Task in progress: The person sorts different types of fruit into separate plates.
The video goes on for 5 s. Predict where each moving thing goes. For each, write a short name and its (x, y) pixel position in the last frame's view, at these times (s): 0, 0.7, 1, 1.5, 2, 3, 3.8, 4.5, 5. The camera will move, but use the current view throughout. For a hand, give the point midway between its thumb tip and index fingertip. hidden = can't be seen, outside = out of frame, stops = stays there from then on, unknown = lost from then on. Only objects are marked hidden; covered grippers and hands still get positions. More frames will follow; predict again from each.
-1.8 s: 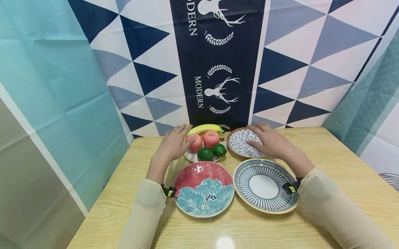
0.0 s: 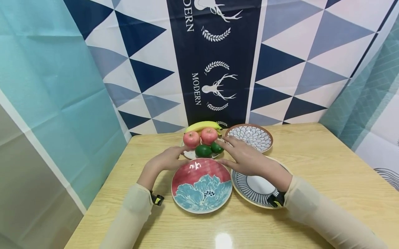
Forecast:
left hand: (198, 157) (196, 165) stops

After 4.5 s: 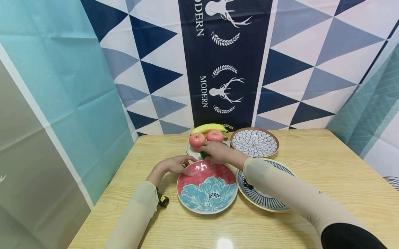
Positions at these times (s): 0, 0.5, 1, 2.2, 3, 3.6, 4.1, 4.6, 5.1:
green avocado: (205, 154) (203, 154) (201, 154) (199, 174) (199, 174) (198, 173) (194, 182) (192, 195) (192, 196)
right hand: (208, 156) (206, 155) (203, 156) (200, 175) (200, 175) (199, 175) (195, 185) (194, 199) (194, 198)

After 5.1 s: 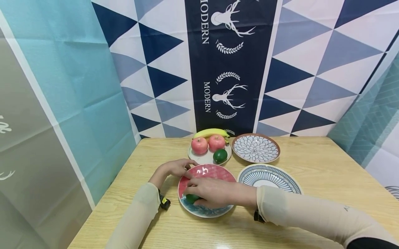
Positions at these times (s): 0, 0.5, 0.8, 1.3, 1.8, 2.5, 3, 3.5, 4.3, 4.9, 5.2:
green avocado: (220, 156) (220, 156) (220, 156) (220, 156) (220, 156) (218, 158) (218, 158) (219, 157) (213, 164) (208, 176) (208, 179)
right hand: (195, 200) (195, 196) (197, 189) (206, 171) (214, 160) (219, 158) (219, 158) (220, 159) (215, 166) (210, 177) (211, 181)

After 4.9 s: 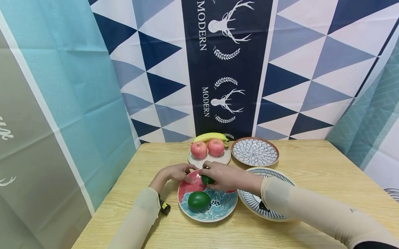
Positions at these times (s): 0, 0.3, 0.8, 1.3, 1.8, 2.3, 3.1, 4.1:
right hand: (209, 181) (210, 184) (210, 184) (208, 181) (209, 178) (217, 175) (235, 167) (260, 155)

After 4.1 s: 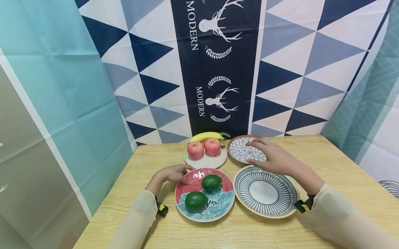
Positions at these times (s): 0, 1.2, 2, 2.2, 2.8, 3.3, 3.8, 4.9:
left hand: (200, 178) (200, 177) (201, 178) (200, 177) (200, 177) (200, 177) (200, 177) (198, 149)
right hand: (254, 153) (281, 168) (281, 173) stops

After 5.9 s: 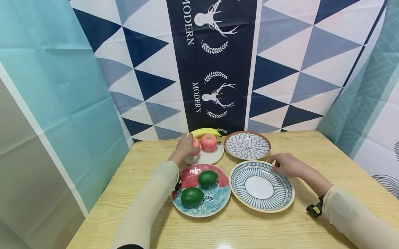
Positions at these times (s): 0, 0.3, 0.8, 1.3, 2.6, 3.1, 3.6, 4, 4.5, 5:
red apple: (195, 147) (196, 146) (196, 145) (198, 141) (245, 149) (255, 157) (262, 167) (263, 172) stops
left hand: (202, 142) (202, 143) (203, 143) (206, 140) (254, 148) (264, 158) (270, 169) (271, 172) stops

